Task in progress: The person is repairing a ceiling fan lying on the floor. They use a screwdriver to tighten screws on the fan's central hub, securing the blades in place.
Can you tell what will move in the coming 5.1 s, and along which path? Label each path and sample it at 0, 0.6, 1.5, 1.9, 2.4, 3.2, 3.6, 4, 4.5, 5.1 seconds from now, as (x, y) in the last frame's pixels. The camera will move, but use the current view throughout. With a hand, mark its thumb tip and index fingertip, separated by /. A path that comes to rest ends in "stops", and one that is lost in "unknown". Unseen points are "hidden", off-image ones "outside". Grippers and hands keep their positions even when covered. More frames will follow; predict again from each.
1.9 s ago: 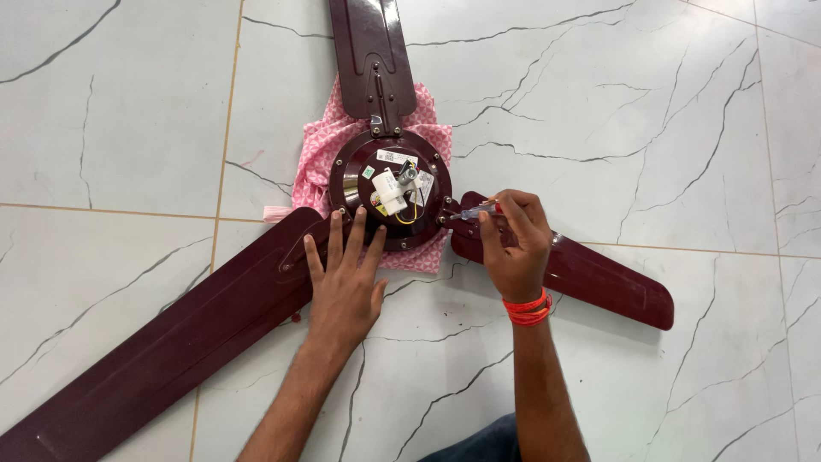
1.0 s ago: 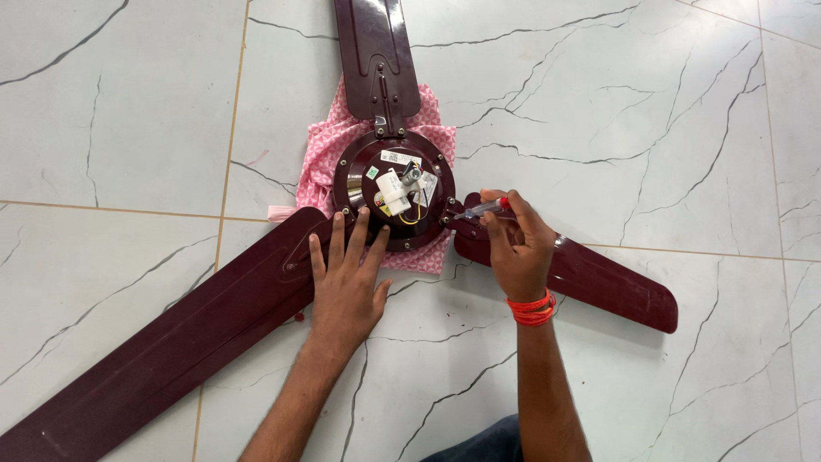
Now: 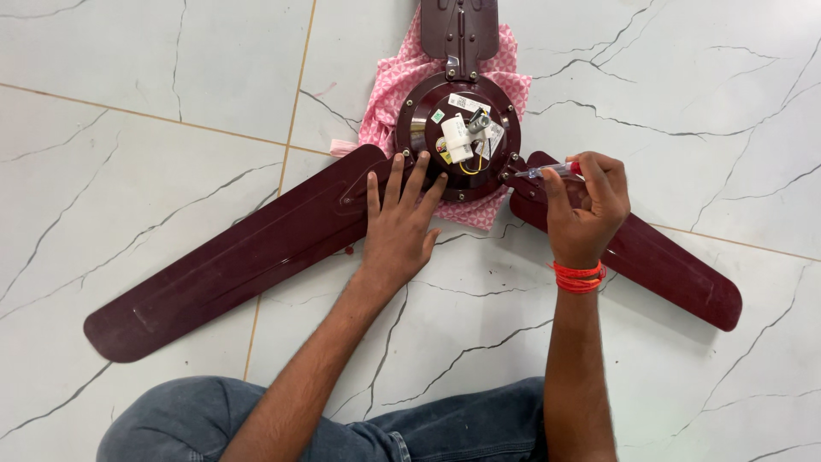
right hand: (546, 168)/(572, 151) (550, 168)/(571, 157) (549, 173)/(572, 146) (551, 173)/(575, 145) (554, 168)/(579, 140) (565, 169)/(584, 146) (556, 171)/(573, 161) (557, 168)/(579, 148) (558, 174)/(569, 154) (545, 173)/(567, 155)

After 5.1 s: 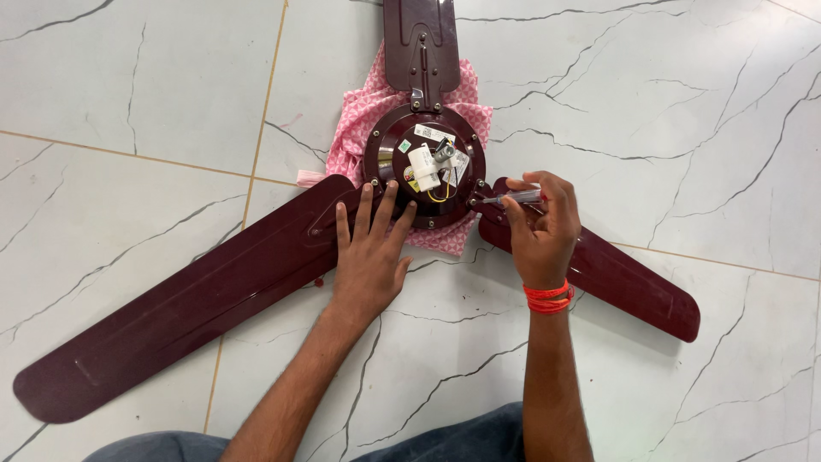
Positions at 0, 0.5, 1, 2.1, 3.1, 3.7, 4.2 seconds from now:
right hand: (506, 198)/(525, 181) (517, 197)/(529, 181) (508, 197)/(513, 188) (534, 200)/(552, 171) (521, 198)/(539, 178) (515, 203)/(531, 181) (509, 202)/(525, 197)

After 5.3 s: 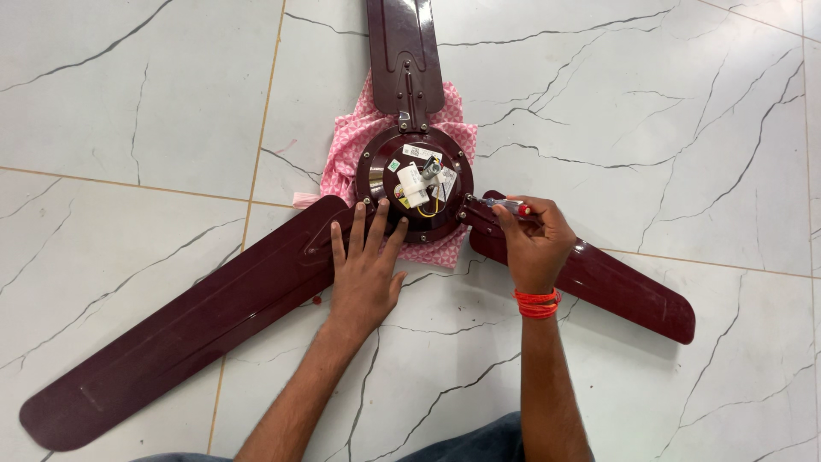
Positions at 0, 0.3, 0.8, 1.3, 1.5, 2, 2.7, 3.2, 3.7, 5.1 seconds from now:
clear screwdriver with red cap: (503, 205) (505, 201) (502, 204) (502, 204) (501, 202) (497, 204) (496, 192) (487, 193) (481, 193) hidden
left hand: (404, 276)/(405, 222) (405, 275)/(406, 221) (405, 276)/(405, 223) (404, 278)/(405, 223) (404, 279)/(406, 225) (436, 298)/(421, 248) (429, 285)/(418, 239) stops
right hand: (498, 205)/(514, 200) (507, 204)/(525, 186) (502, 202)/(523, 185) (498, 202)/(511, 187) (504, 204)/(517, 181) (501, 204)/(513, 186) (498, 185)/(513, 201) (490, 195)/(513, 202) (490, 196)/(508, 192) (480, 209)/(490, 205)

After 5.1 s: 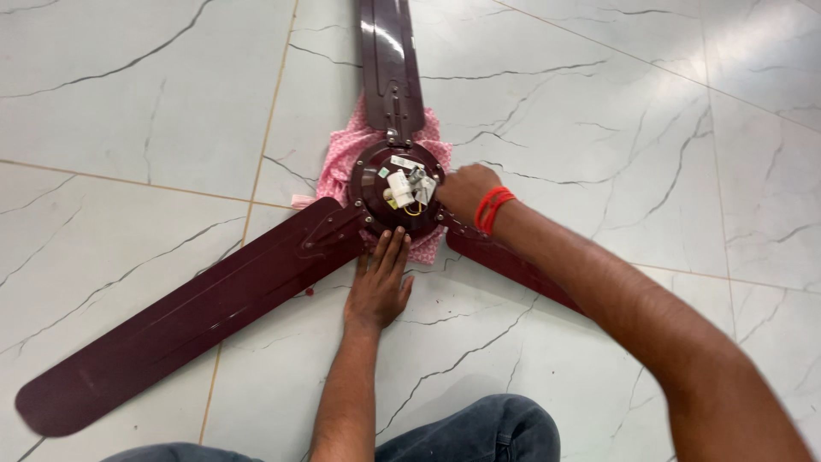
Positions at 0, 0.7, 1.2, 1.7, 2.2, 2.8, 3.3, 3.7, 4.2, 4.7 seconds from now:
clear screwdriver with red cap: hidden (484, 189) (476, 189) (467, 193) (473, 185) (482, 199) (473, 186) (468, 190) stops
right hand: (453, 206)/(462, 203) (473, 182)/(493, 176) (474, 187)/(489, 163) (464, 185)/(468, 178) (471, 182)/(477, 162) (484, 197)/(497, 183) (469, 190)/(467, 173) (468, 185)/(490, 195) (479, 205)/(488, 203) (468, 187)/(498, 202)

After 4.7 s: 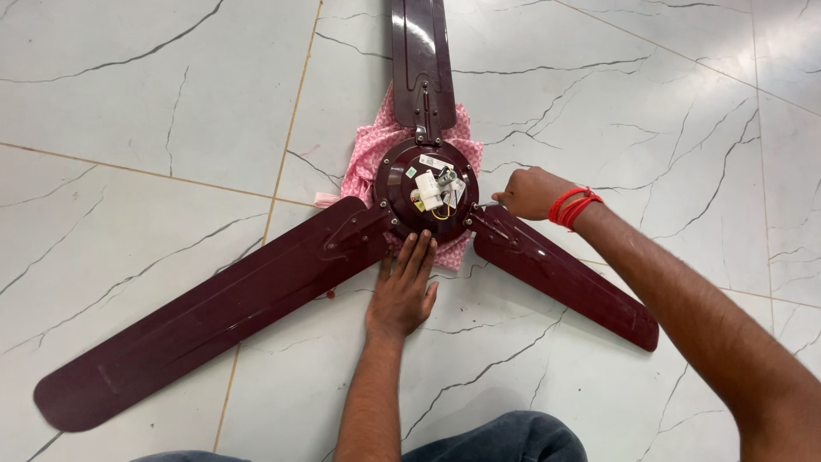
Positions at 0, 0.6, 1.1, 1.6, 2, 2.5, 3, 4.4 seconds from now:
clear screwdriver with red cap: (493, 203) (492, 207) (487, 205) (508, 209) (508, 209) (510, 208) (453, 230) (510, 212)
right hand: (494, 196)/(524, 214) (494, 210)/(516, 215) (496, 197)/(495, 190) (501, 205)/(521, 189) (515, 209)/(524, 197) (521, 208)/(525, 197) (471, 222)/(476, 202) (509, 212)/(538, 191)

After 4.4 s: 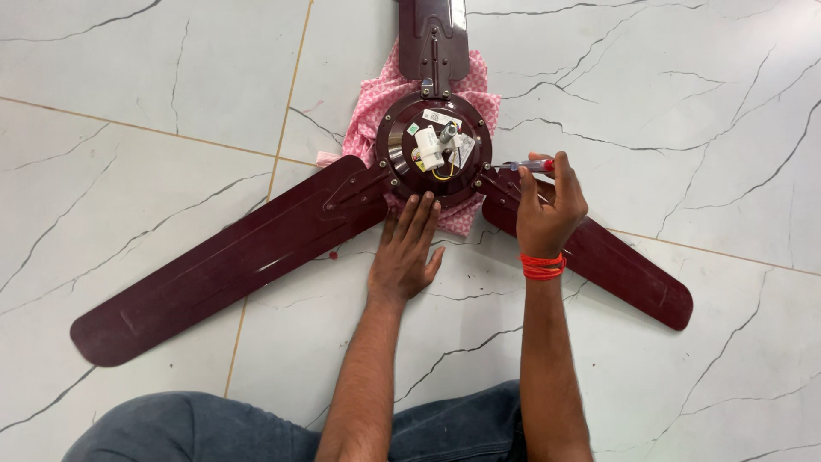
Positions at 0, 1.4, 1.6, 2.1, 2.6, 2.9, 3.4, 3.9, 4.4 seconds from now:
right hand: (524, 166)/(557, 141) (522, 163)/(534, 148) (521, 165)/(531, 151) (520, 165)/(535, 145) (519, 164)/(534, 146) (529, 166)/(537, 142) (518, 165)/(532, 153) (519, 168)/(537, 151) (521, 166)/(539, 154)

